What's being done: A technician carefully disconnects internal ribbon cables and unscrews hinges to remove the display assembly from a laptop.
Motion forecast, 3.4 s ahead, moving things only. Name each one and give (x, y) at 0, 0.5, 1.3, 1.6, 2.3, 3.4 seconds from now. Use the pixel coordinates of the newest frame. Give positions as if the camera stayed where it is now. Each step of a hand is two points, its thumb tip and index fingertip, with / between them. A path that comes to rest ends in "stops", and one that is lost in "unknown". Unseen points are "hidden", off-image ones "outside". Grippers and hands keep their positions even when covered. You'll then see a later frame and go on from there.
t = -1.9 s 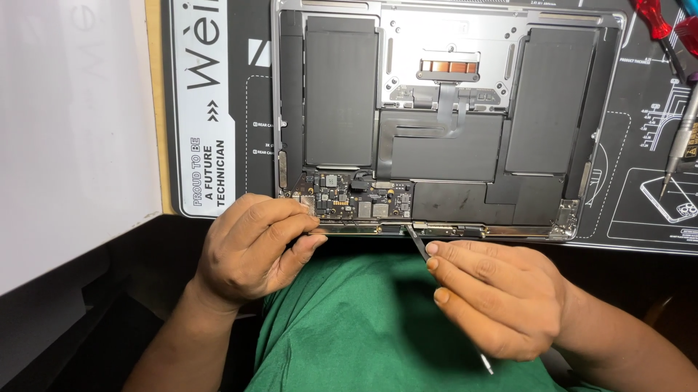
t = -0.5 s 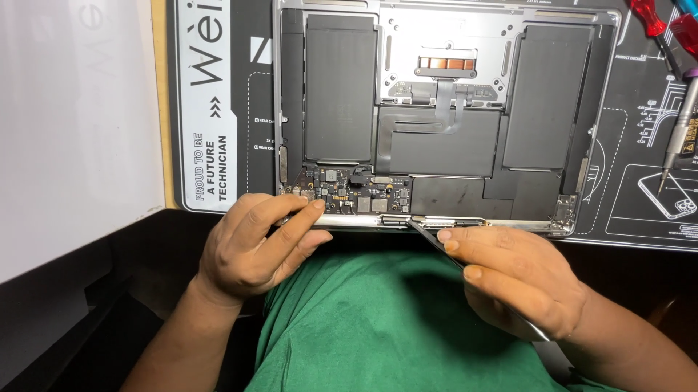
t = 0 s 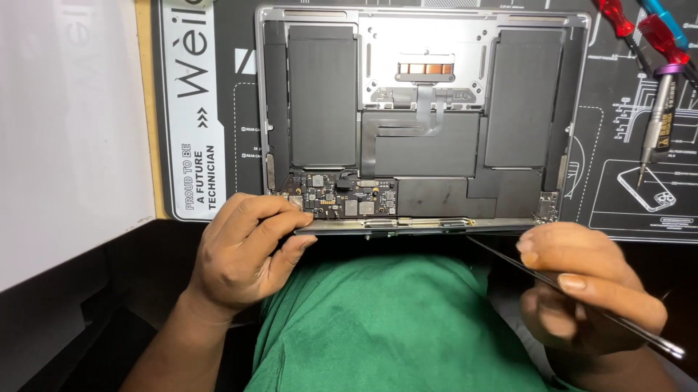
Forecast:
long metal antenna bar: (406, 226) (408, 226) (425, 221) (443, 209) (446, 187) outside
black tweezers: (573, 294) (528, 237) (552, 254) (574, 248) (572, 227) outside
left hand: (310, 236)/(306, 217) (311, 239)/(305, 222) (301, 209)/(310, 206) (311, 197)/(321, 205) (313, 178)/(320, 175) outside
right hand: (540, 309)/(579, 285) (509, 237)/(527, 202) (547, 214)/(554, 211) (567, 212)/(575, 212) (569, 192)/(585, 188) outside

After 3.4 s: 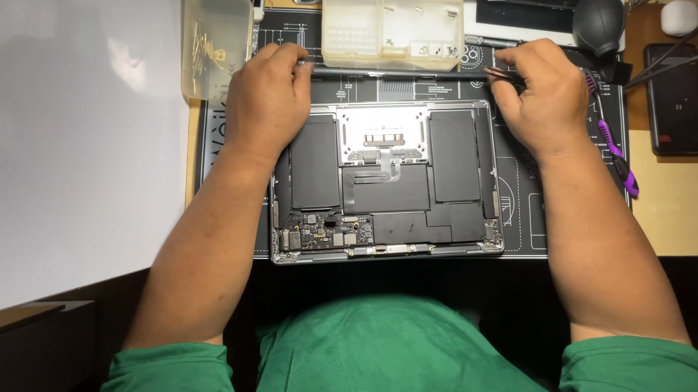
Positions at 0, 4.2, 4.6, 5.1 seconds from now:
black tweezers: (506, 75) hidden (440, 272) (436, 288)
left hand: (305, 66)/(304, 59) (365, 243)/(360, 243) (352, 242)/(349, 250) (358, 262)/(352, 265)

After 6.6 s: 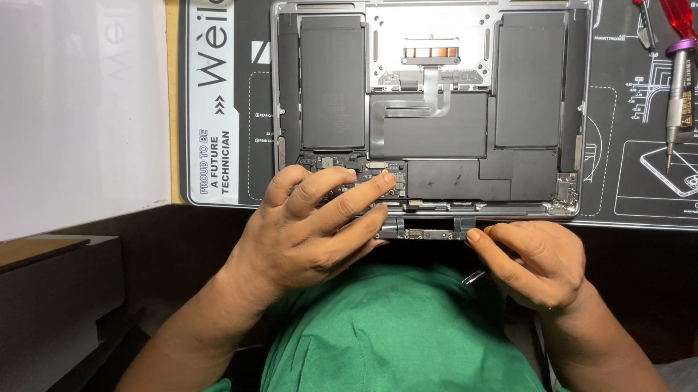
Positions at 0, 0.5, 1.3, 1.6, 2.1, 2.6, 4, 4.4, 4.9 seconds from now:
black tweezers: (478, 275) (475, 274) hidden hidden (641, 131) (624, 127) (624, 135) stops
small display board with ribbon cables: (428, 234) (425, 232) (425, 210) stops
left hand: (385, 227)/(377, 218) (271, 217)/(278, 218) (244, 201)/(239, 212) (223, 200)/(211, 231) (330, 232)/(327, 211) (219, 193)/(191, 189) (390, 23)/outside (416, 27)/outside (458, 32)/outside
right hand: (485, 229)/(473, 237) (484, 229)/(473, 236) (664, 199)/(663, 201) unknown

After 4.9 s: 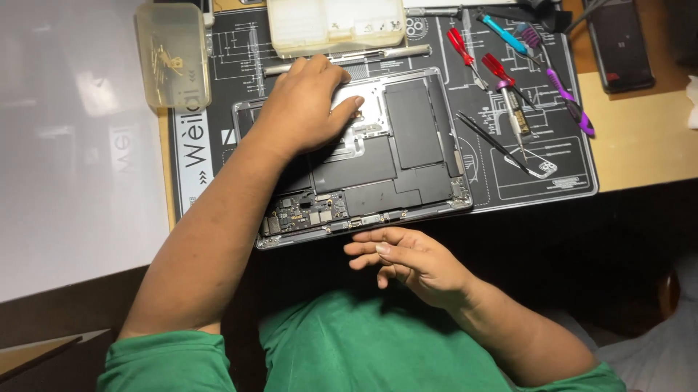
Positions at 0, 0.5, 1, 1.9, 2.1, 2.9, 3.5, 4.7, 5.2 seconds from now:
open silver laptop: (351, 157) (351, 157) (351, 157) (352, 191) (371, 208) (365, 173) (352, 217) (361, 211) (358, 197)
left hand: (360, 101)/(347, 81) (346, 76)/(334, 81) (356, 75)/(342, 78) (370, 109)/(346, 111) (357, 122)/(340, 136) (277, 205)/(287, 175) (349, 307)/(341, 268) (366, 278)/(354, 256) (358, 271)/(345, 255)
right hand: (378, 249)/(354, 240) (377, 247)/(357, 237) (381, 247)/(360, 238) (379, 254)/(355, 265) (417, 262)/(404, 257) (505, 80)/(446, 98) (374, 83)/(359, 97) (340, 116)/(359, 130) (416, 159)/(408, 144)

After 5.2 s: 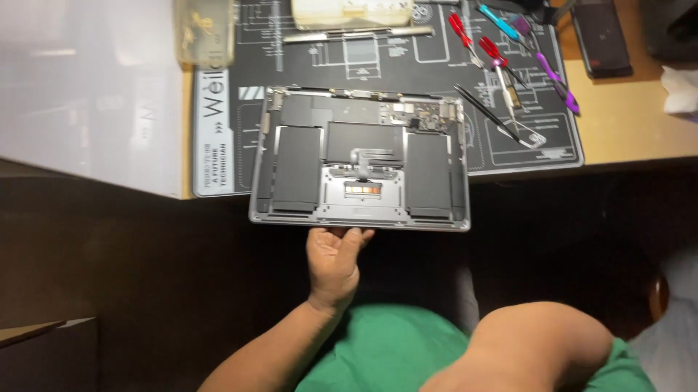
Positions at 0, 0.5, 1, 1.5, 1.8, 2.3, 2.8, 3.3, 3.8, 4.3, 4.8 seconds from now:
black tweezers: (494, 117) (494, 117) (494, 117) (481, 108) (510, 84) (520, 91) stops
silver screwdriver with purple cap: (508, 88) (508, 88) (508, 88) (508, 88) (515, 81) (527, 76) stops
large red-handled screwdriver: (493, 51) (493, 51) (493, 51) (493, 51) (492, 51) (500, 38) stops
left hand: (359, 229)/(347, 214) (359, 227)/(346, 208) (360, 229)/(347, 210) (362, 230)/(355, 207) (361, 229)/(353, 206) (364, 228)/(356, 208) (363, 224)/(356, 205) (362, 226)/(356, 210) (351, 221)/(361, 208) (342, 220)/(361, 217) (340, 219)/(358, 232)
right hand: (419, 103)/(412, 93) (449, 137)/(449, 137) (476, 166)/(489, 181) (488, 118)/(494, 117) (520, 97)/(526, 108) (431, 179)/(441, 167) (372, 221)/(380, 216) (379, 202)/(394, 208) (373, 216)/(382, 212) (353, 221)/(367, 217) (337, 228)/(358, 229)

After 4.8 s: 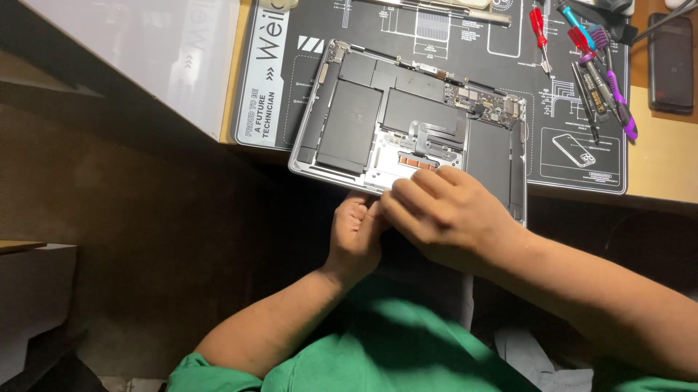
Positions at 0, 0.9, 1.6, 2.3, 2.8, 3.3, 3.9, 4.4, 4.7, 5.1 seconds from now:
left hand: (388, 193)/(401, 211) (385, 188)/(403, 218) (379, 192)/(400, 211) (376, 194)/(388, 221) (373, 198)/(376, 228) (377, 193)/(383, 212) (306, 182)/(290, 151) stops
right hand: (387, 201)/(407, 207) (394, 190)/(409, 192) (393, 194)/(404, 189) (382, 198)/(400, 201) (375, 205)/(393, 209) (389, 196)/(401, 203) (505, 222)/(526, 192) (491, 228)/(515, 196) stops

